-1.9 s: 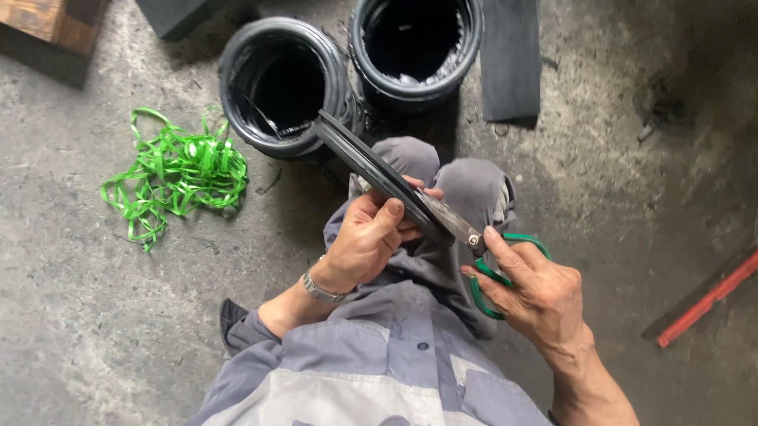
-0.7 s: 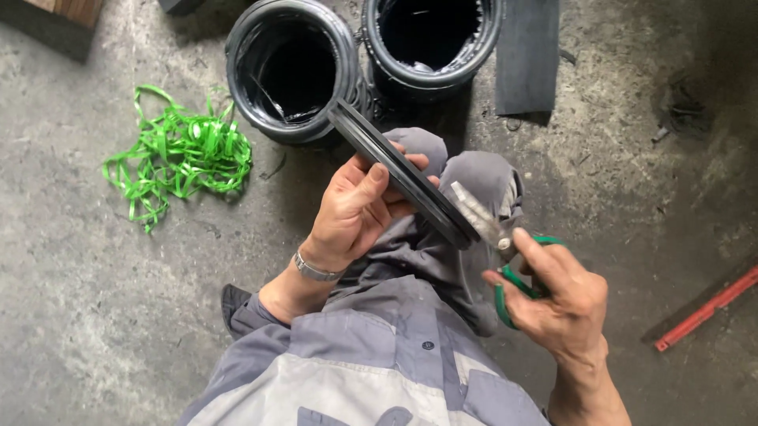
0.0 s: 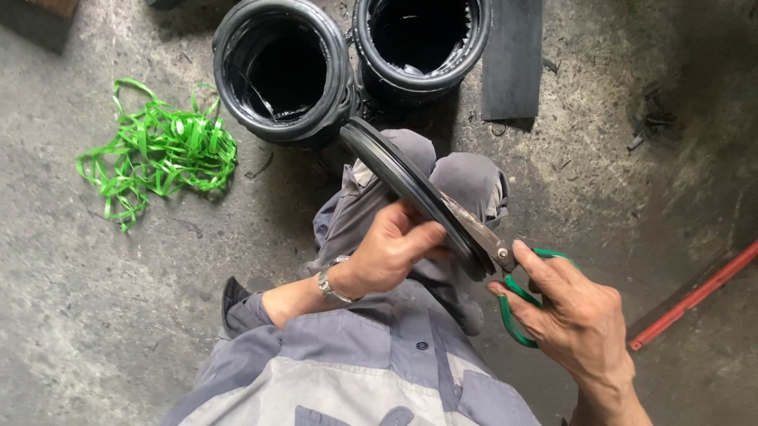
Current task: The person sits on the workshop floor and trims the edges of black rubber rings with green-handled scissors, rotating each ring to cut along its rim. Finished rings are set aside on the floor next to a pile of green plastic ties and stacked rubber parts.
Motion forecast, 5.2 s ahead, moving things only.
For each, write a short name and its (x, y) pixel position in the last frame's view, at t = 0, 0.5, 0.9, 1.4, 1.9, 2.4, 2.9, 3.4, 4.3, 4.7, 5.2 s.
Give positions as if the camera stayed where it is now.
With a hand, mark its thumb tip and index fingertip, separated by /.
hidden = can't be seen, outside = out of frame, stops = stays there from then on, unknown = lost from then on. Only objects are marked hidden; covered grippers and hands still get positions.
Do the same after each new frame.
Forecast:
black rubber ring: (417, 198) (438, 213) (445, 218) (425, 173) (434, 174) (449, 178) (434, 180) (473, 141) (495, 179) (490, 174) (492, 169)
green-handled scissors: (505, 257) (510, 247) (519, 266) (515, 262) (510, 258) (528, 232) (509, 243) (550, 226) (513, 229) (504, 234) (505, 232)
left hand: (438, 228)/(451, 212) (488, 300)/(507, 283) (471, 256)/(490, 221) (407, 174)/(431, 164) (420, 177)/(440, 166) (451, 203)/(465, 186) (455, 205)/(469, 185) (528, 227)/(552, 191) (490, 171)/(495, 174) stops
right hand: (495, 293)/(517, 241) (502, 287)/(524, 232) (498, 288)/(521, 242) (498, 288)/(529, 249) (499, 285)/(526, 244) (513, 262)/(547, 220) (491, 270)/(525, 229) (512, 248)/(561, 197) (499, 239)/(523, 220) (492, 245)/(514, 228) (493, 244)/(515, 227)

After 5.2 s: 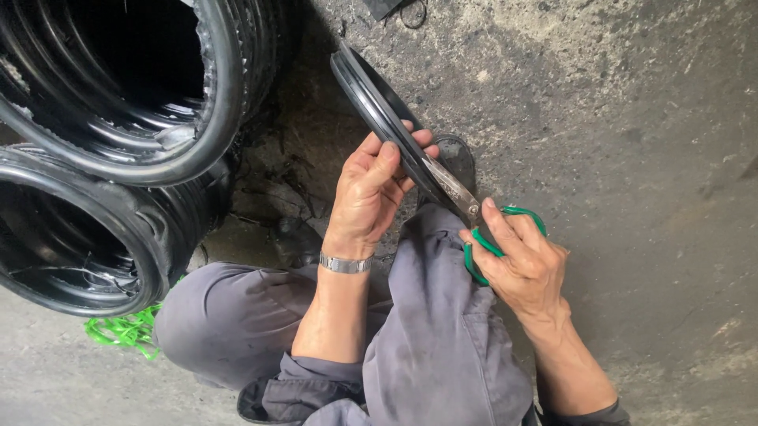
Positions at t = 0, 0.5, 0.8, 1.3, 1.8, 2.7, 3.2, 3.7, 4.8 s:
black rubber ring: (393, 128) (399, 129) (407, 137) (409, 128) (401, 133) (410, 171) (391, 108) (406, 124) (362, 152)
green-handled scissors: (475, 212) (476, 210) (480, 210) (506, 199) (487, 216) (487, 232) (505, 221) (500, 221) (552, 226)
left hand: (390, 143)/(408, 125) (406, 154)/(423, 136) (429, 172)/(441, 153) (403, 149)/(414, 116) (418, 162)/(424, 137) (396, 160)/(410, 118) (446, 191)/(456, 162) (464, 209)/(475, 188) (416, 183)/(413, 160)
right hand: (466, 237)/(486, 201) (466, 235)/(487, 198) (467, 230)/(490, 193) (487, 224)/(516, 186) (474, 240)/(491, 209) (473, 249)/(490, 213) (484, 238)/(509, 206) (479, 238)/(503, 206) (521, 246)/(554, 213)

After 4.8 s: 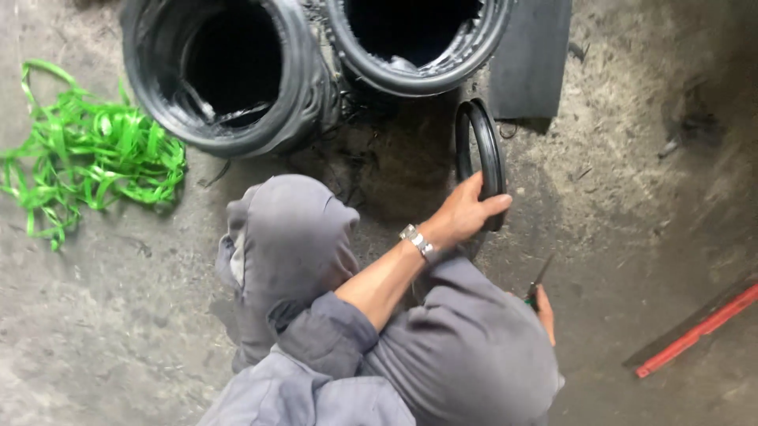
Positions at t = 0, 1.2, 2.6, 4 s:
black rubber ring: (480, 163) (507, 327) (449, 244) (466, 254)
green-handled scissors: (537, 291) (627, 375) (546, 334) (555, 350)
left hand: (509, 202)/(506, 190) (356, 287)/(413, 247) (380, 192)/(436, 169) (418, 224)/(472, 199)
right hand: (509, 296)/(540, 284) (579, 391)/(652, 355) (521, 357)/(569, 331) (535, 379)/(579, 346)

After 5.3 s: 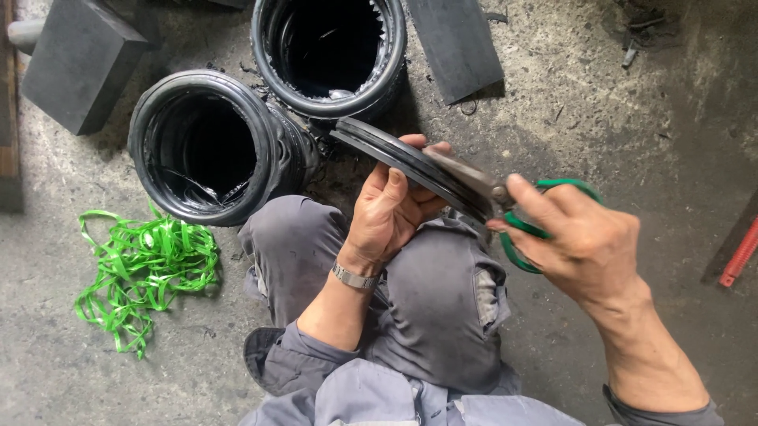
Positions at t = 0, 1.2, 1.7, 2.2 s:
black rubber ring: (411, 169) (405, 159) (379, 164) (104, 304)
green-handled scissors: (502, 199) (501, 195) (615, 190) hidden
left hand: (395, 169)/(418, 138) (423, 171)/(441, 142) (405, 186)/(430, 150) (28, 330)/(70, 283)
right hand: (497, 232)/(511, 180) (498, 229)/(508, 176) (580, 176)/(592, 146) unknown

